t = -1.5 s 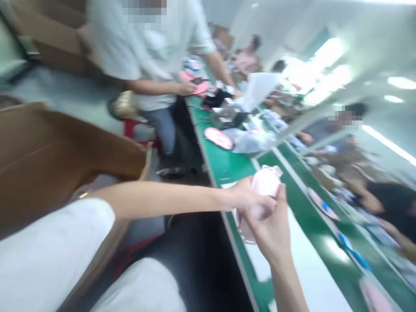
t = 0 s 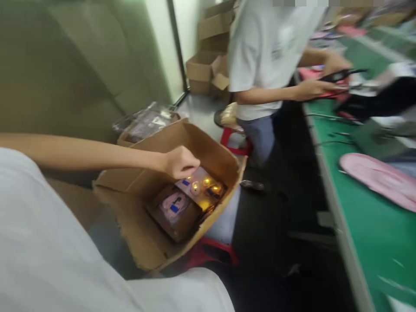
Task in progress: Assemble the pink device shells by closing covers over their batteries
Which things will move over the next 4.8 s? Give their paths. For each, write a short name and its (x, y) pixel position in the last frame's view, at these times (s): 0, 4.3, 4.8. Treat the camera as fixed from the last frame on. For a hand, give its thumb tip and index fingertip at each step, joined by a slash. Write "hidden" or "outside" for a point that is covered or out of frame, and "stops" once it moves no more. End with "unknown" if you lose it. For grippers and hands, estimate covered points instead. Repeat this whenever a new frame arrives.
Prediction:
pink shell with blue battery and circuit board: hidden (179, 203) (174, 195)
left hand: (195, 178)/(191, 178) (190, 202)/(194, 203) unknown

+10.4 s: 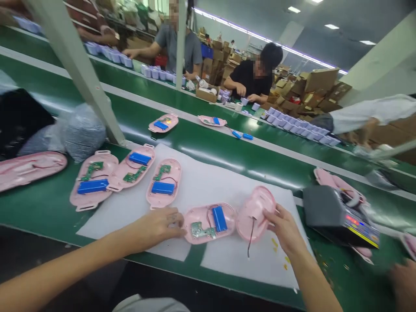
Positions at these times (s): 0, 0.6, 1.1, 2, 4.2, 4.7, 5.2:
pink shell with blue battery and circuit board: (209, 223) (210, 220) (209, 218) (212, 214) stops
pink cover with wire: (255, 214) (243, 239) (262, 229) (219, 197) (220, 193) stops
left hand: (177, 228)/(187, 238) (189, 207)/(193, 210) (180, 223)/(191, 217) (209, 195)/(198, 179) (210, 193)/(204, 195) (211, 194)/(206, 195) (211, 196)/(199, 195)
right hand: (261, 211)/(260, 208) (247, 225)/(234, 213) (269, 221)/(267, 226) (224, 189)/(223, 190) unknown

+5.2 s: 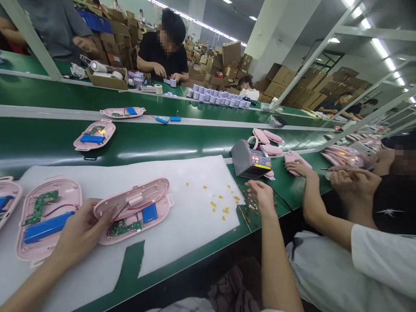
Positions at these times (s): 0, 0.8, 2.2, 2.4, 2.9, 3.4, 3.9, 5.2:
pink cover with wire: (133, 198) (133, 198) (131, 199) (134, 197) (126, 201) (118, 207) (114, 210) (204, 145)
small piece of yellow tape: hidden hidden hidden hidden (143, 192) (120, 202) (99, 212) hidden
left hand: (115, 208)/(107, 213) (117, 207)/(110, 210) (112, 208)/(106, 212) (112, 207)/(107, 213) (107, 209)/(113, 207) (102, 213)/(106, 215) (97, 216)/(103, 218) unknown
right hand: (247, 180)/(245, 184) (254, 189)/(250, 189) (264, 179)/(255, 182) (259, 172)/(255, 177) (149, 191)/(153, 193) (102, 208)/(113, 208) (109, 199)/(121, 199) outside

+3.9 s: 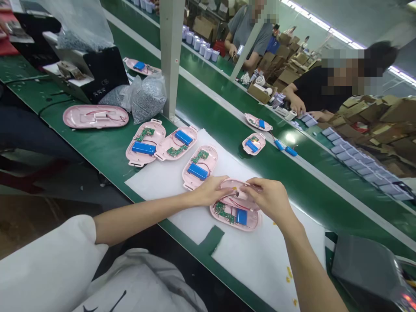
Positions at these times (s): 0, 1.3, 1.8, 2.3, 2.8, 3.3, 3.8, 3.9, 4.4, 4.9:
pink cover with wire: (238, 194) (321, 200) stops
pink shell with battery and lit LED: (254, 144) hidden hidden (240, 219) (230, 246) (228, 243) (225, 246) (225, 245) (225, 247) (226, 250)
pink cover with wire: hidden hidden hidden outside (255, 242) (263, 254) (255, 263) (254, 262) (247, 259) (243, 252)
right hand: (244, 186)/(246, 191) outside unknown

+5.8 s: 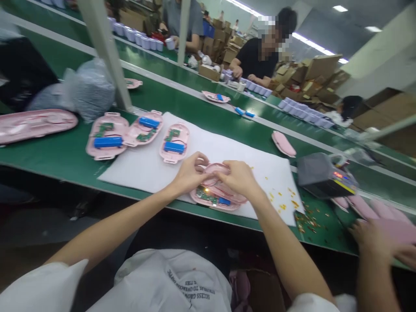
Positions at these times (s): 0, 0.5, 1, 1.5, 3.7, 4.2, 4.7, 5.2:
pink cover with wire: (221, 180) (221, 182) (221, 184) (221, 186) (258, 134) stops
pink shell with blue battery and circuit board: (174, 143) (174, 143) (174, 143) (174, 143) (174, 143) (174, 143) (174, 143) (206, 175)
pink cover with wire: hidden hidden hidden hidden hidden hidden (252, 216) (232, 171)
right hand: (211, 170)/(217, 174) (347, 184)/(317, 182) (335, 187)/(315, 189) (208, 168)/(207, 172) unknown

